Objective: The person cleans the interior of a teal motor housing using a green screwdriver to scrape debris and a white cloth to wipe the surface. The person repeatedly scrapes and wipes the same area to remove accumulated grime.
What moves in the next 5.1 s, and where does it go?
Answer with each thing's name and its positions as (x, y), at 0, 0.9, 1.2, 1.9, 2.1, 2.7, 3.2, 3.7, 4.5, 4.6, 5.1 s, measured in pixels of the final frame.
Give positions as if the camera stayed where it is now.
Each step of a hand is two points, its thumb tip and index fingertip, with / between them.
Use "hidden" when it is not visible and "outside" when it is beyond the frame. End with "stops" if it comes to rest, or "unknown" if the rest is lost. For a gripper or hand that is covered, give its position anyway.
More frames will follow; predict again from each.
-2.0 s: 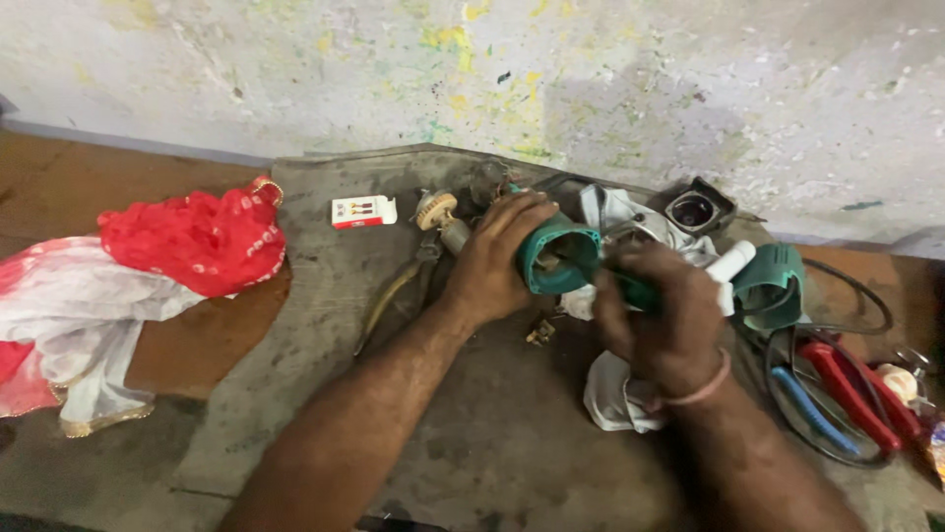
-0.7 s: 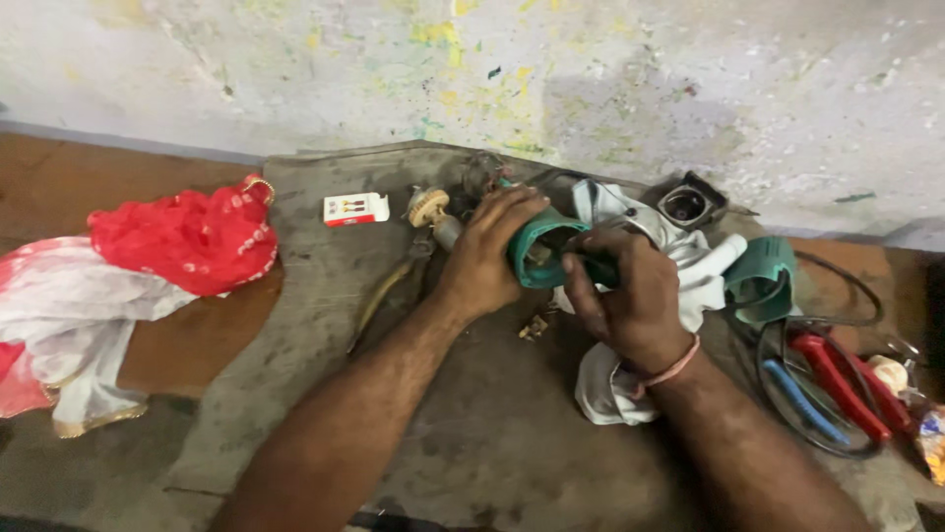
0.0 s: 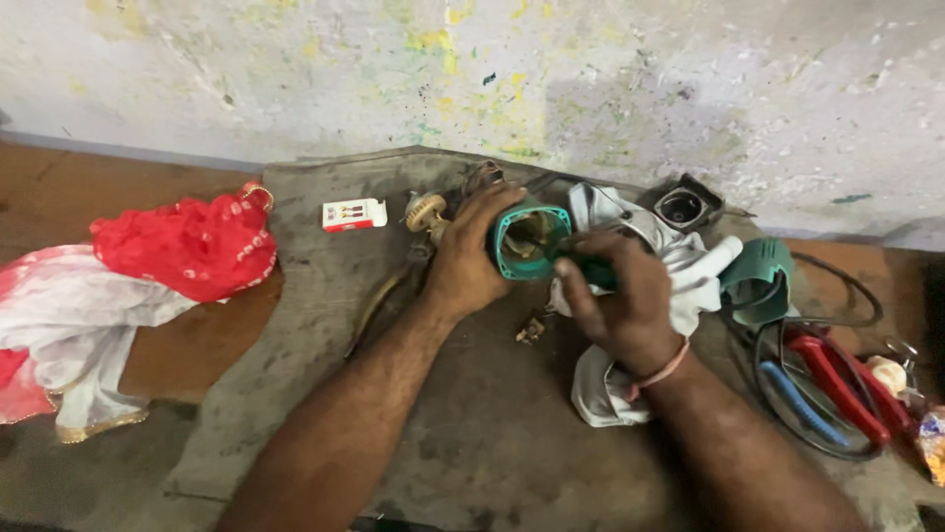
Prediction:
teal motor housing: (529, 238) (532, 253) (485, 193) (502, 182) (502, 180) (514, 172) (503, 172) (490, 179) stops
green screwdriver: (582, 265) (683, 225) (682, 231) (651, 250) (676, 252) (581, 278) (630, 241) (619, 268) (609, 250) (630, 255) (667, 241)
left hand: (537, 258)/(520, 193) (549, 287)/(520, 204) (520, 191)/(495, 171) (523, 168)/(503, 145) (535, 172)/(512, 151) (552, 182)/(494, 151) (534, 175)/(481, 149) (507, 158)/(474, 153) (513, 156)/(469, 155) (513, 157)/(471, 152) (513, 165)/(467, 156)
right hand: (573, 261)/(596, 243) (730, 196)/(739, 188) (691, 199)/(726, 185) (609, 262)/(609, 247) (615, 251)/(625, 240) (559, 258)/(563, 241) (575, 234)/(581, 224) (576, 260)/(588, 254) (563, 252)/(571, 247) (568, 246)/(578, 241) (601, 240)/(610, 232)

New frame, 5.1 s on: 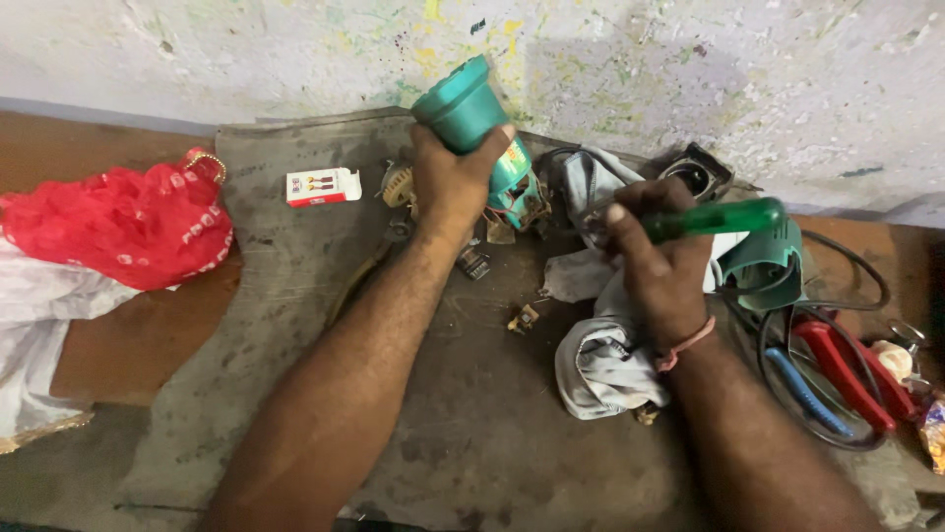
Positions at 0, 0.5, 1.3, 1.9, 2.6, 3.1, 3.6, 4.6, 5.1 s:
teal motor housing: (480, 142) (489, 152) (498, 156) (482, 158) (491, 168) (508, 169) (508, 169) (512, 163) (481, 161)
green screwdriver: (687, 222) (587, 238) (621, 206) (669, 220) (657, 199) (644, 207) (622, 212) (571, 233) (704, 215)
left hand: (508, 129)/(453, 117) (501, 132)/(479, 125) (507, 137)/(491, 129) (474, 131)/(485, 126) (521, 159)/(505, 145) (536, 187)/(516, 122) (528, 191)/(518, 127) (535, 194)/(520, 128) (500, 139)/(495, 133)
right hand: (610, 219)/(619, 211) (580, 250)/(580, 222) (591, 256)/(581, 224) (638, 249)/(628, 234) (645, 208)/(771, 125) (623, 210)/(708, 161) (629, 199)/(679, 167) (549, 244)/(587, 209) (727, 190)/(758, 186)

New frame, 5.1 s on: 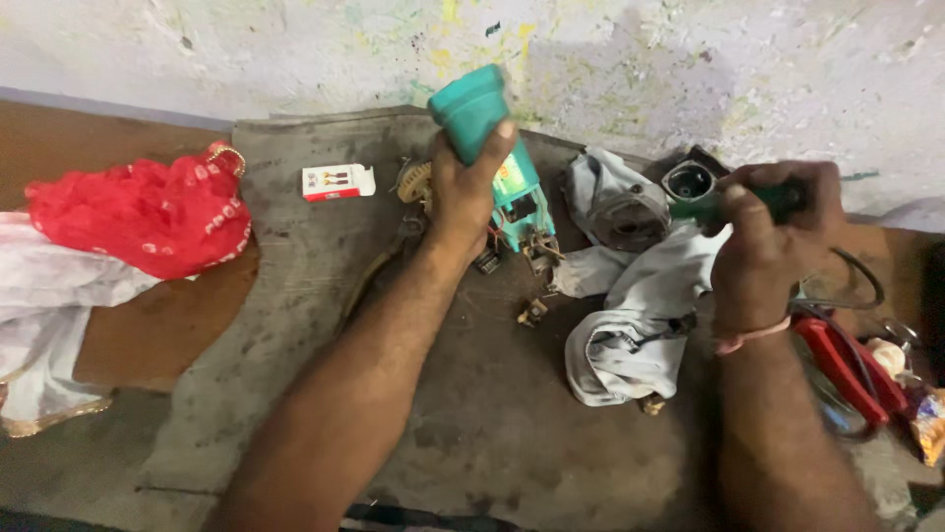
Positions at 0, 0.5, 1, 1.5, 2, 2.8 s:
teal motor housing: (492, 152) (515, 149) (557, 162) (527, 169) (449, 127) (470, 133)
green screwdriver: (712, 207) (579, 257) (585, 256) (592, 256) (599, 255) hidden
small metal part with wires: (540, 251) (540, 251) (577, 232) (603, 218) (623, 207) (556, 224)
left hand: (512, 130)/(506, 125) (546, 178)/(509, 102) (583, 228)/(545, 124) (545, 204)/(542, 140) (396, 92)/(454, 87) (433, 106)/(467, 106)
right hand: (736, 183)/(766, 179) (586, 243)/(586, 215) (551, 262)/(544, 235) (536, 298)/(535, 225) (666, 207)/(643, 157) (554, 252)/(583, 179)

